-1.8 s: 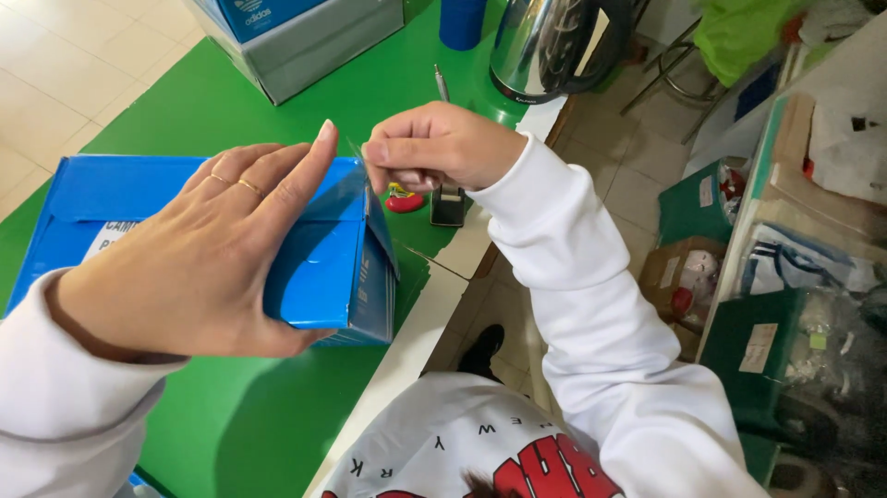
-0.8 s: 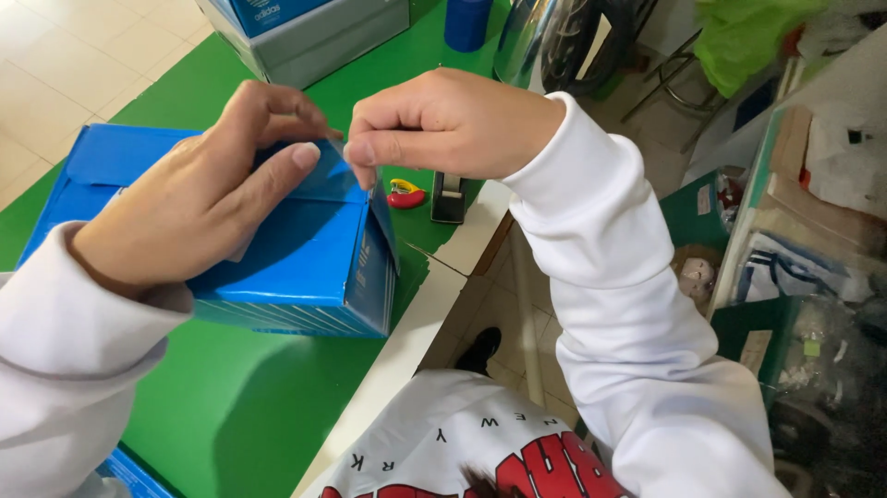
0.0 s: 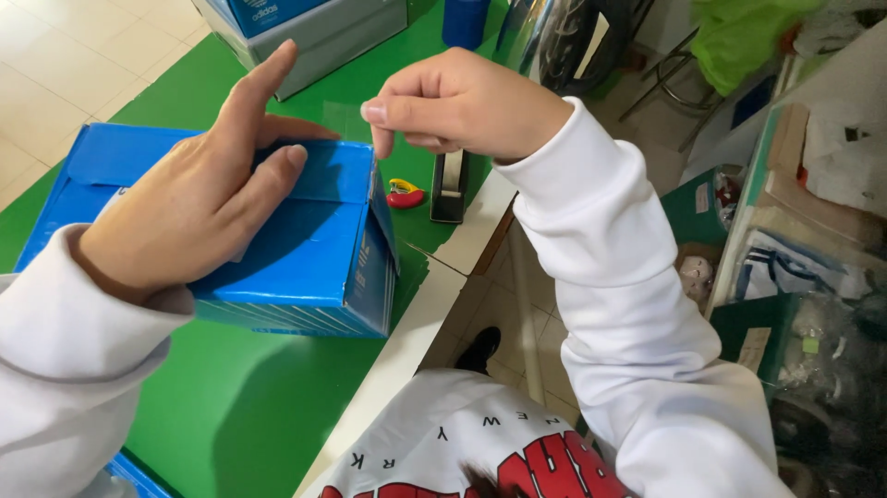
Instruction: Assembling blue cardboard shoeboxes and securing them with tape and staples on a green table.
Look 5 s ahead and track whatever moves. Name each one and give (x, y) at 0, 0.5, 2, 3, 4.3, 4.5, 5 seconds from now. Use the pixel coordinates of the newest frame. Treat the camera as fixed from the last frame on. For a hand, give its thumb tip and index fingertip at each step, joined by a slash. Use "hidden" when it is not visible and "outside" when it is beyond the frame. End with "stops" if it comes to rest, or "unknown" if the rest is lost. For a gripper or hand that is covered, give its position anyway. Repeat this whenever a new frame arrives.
assembled blue Adidas shoebox: (222, 232) (223, 229) (209, 262) (212, 255) (237, 262) stops
black tape dispenser: (449, 180) (449, 180) (449, 180) (449, 180) (443, 155) (454, 154) (460, 149)
strip of clear tape: (346, 116) (350, 152) (362, 217) (352, 220) hidden hidden hidden
left hand: (291, 163)/(285, 51) (346, 231)/(357, 113) (348, 315)/(338, 169) (326, 335)/(358, 237) (444, 211)/(438, 194) (448, 206)/(443, 193) (447, 202)/(443, 190)
right hand: (371, 114)/(387, 157) (373, 136)/(387, 173) (373, 230)/(404, 254) (371, 235)/(403, 255) (447, 183)/(444, 189) (452, 167)/(448, 170) (481, 245)/(472, 250)

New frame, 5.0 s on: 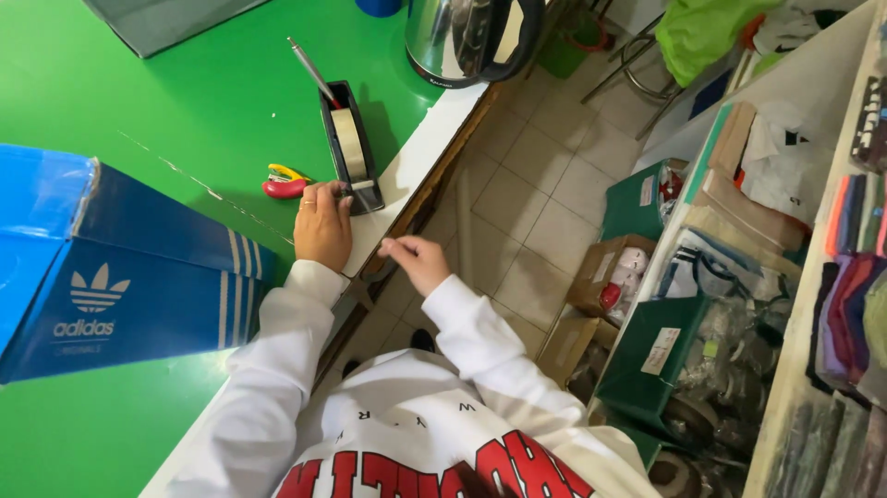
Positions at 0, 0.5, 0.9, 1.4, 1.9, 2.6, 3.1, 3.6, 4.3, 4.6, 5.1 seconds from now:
assembled blue Adidas shoebox: (90, 263) (90, 263) (90, 263) (90, 263) (90, 263) (52, 262) outside outside outside outside outside
black tape dispenser: (349, 145) (327, 159) stops
strip of clear tape: (371, 219) (386, 252) (346, 345) (109, 222) (91, 208) (110, 215) (113, 218) (145, 221) hidden hidden hidden
left hand: (347, 200)/(340, 187) (337, 235)/(358, 232) (329, 350)/(319, 345) (10, 217)/outside (8, 199)/outside (23, 219)/outside (78, 398)/(53, 196) (85, 412)/(69, 196) (36, 375)/(32, 185) (59, 380)/(51, 186) (78, 345)/(17, 157)
right hand: (388, 246)/(381, 251) (440, 256)/(447, 268) (420, 319)/(434, 334) (185, 237)/(232, 255) (141, 221)/(197, 237) (149, 228)/(202, 243) (165, 224)/(210, 239) (183, 230)/(230, 252) (101, 344)/(138, 212) (106, 316)/(154, 189) (140, 248)/(150, 148)

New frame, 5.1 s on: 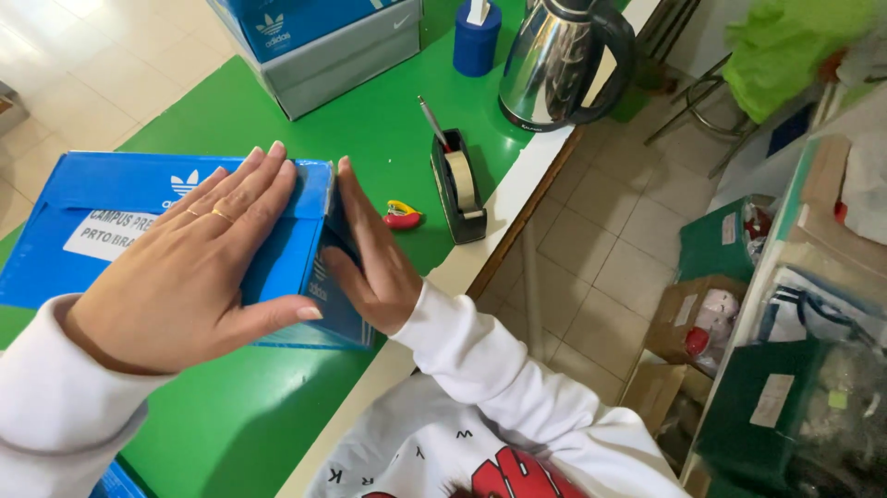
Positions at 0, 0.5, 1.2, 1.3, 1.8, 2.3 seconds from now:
left hand: (316, 318)/(285, 167) (333, 286)/(287, 150) (346, 300)/(295, 155) (347, 300)/(297, 157) (346, 306)/(309, 165) (355, 296)/(303, 182)
right hand: (329, 248)/(349, 165) (337, 194)/(342, 133) (351, 193)/(353, 147) (353, 195)/(355, 157) (358, 210)/(356, 156) (351, 202)/(352, 168)

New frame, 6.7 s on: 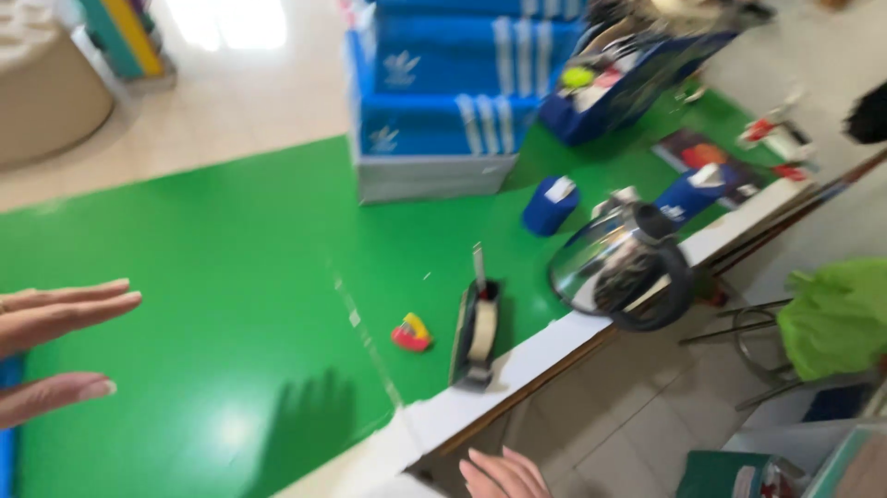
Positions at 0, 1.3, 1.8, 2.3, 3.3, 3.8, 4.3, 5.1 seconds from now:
flat blue shoebox blank: hidden outside outside outside (287, 428) (271, 432) (341, 474) (374, 480)
small red and yellow stapler: (410, 333) (410, 333) (426, 363) (461, 332) stops
right hand: (464, 495)/(462, 470) outside (412, 377)/(420, 361) (373, 452)/(360, 420) outside outside outside outside

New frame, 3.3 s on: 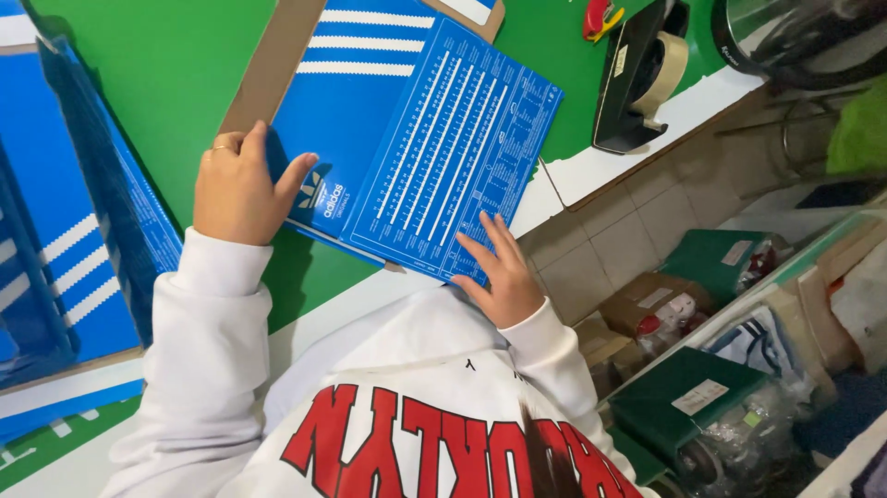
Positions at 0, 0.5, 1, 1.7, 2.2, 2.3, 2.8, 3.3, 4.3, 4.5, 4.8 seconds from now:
flat blue shoebox blank: (402, 131) (389, 131) (504, 152) (538, 156) (530, 151) (531, 151) (485, 128) (485, 127) (345, 149) (354, 133) (392, 121)
left hand: (309, 161)/(257, 121) (291, 151)/(264, 130) (491, 390)/(542, 276) (352, 253)/(374, 240) (349, 250)/(372, 235) (350, 248)/(371, 235) (353, 211)/(347, 135) (464, 262)/(502, 227) (370, 240)/(367, 193) (390, 213)/(377, 168) (367, 219)/(372, 165)
right hand: (456, 283)/(461, 237) (463, 282)/(465, 234) (567, 277)/(630, 239) (726, 303)/(739, 284) (709, 309)/(724, 287) (708, 311)/(728, 288) (538, 396)/(542, 315) (594, 303)/(624, 266) (480, 298)/(467, 250) (540, 250)/(498, 220) (621, 181)/(601, 144)

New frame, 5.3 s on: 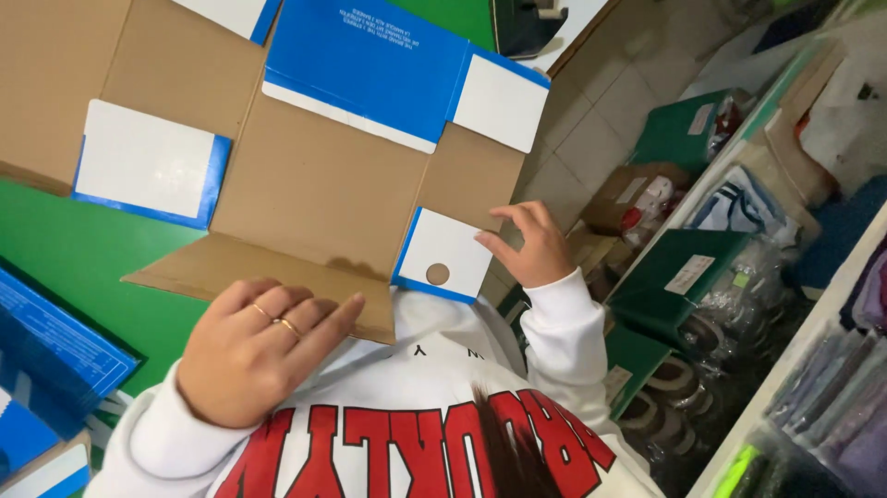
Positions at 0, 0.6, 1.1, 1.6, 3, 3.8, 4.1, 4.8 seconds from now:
flat blue shoebox blank: (305, 159) (337, 185) (321, 179) (327, 176) (320, 150) (329, 117) stops
left hand: (328, 332)/(348, 306) (244, 337)/(269, 310) (229, 277)/(223, 227) (200, 188)/(149, 172) (259, 246)/(284, 222) (332, 204)/(342, 209) (333, 225)/(329, 218) (316, 215)/(301, 188)
right hand: (479, 239)/(496, 213) (471, 299)/(489, 276) (398, 362)/(396, 310) (410, 381)/(392, 321) (427, 281)/(387, 264) (409, 225)/(422, 216) (411, 220)/(426, 210) (397, 234)/(363, 207)

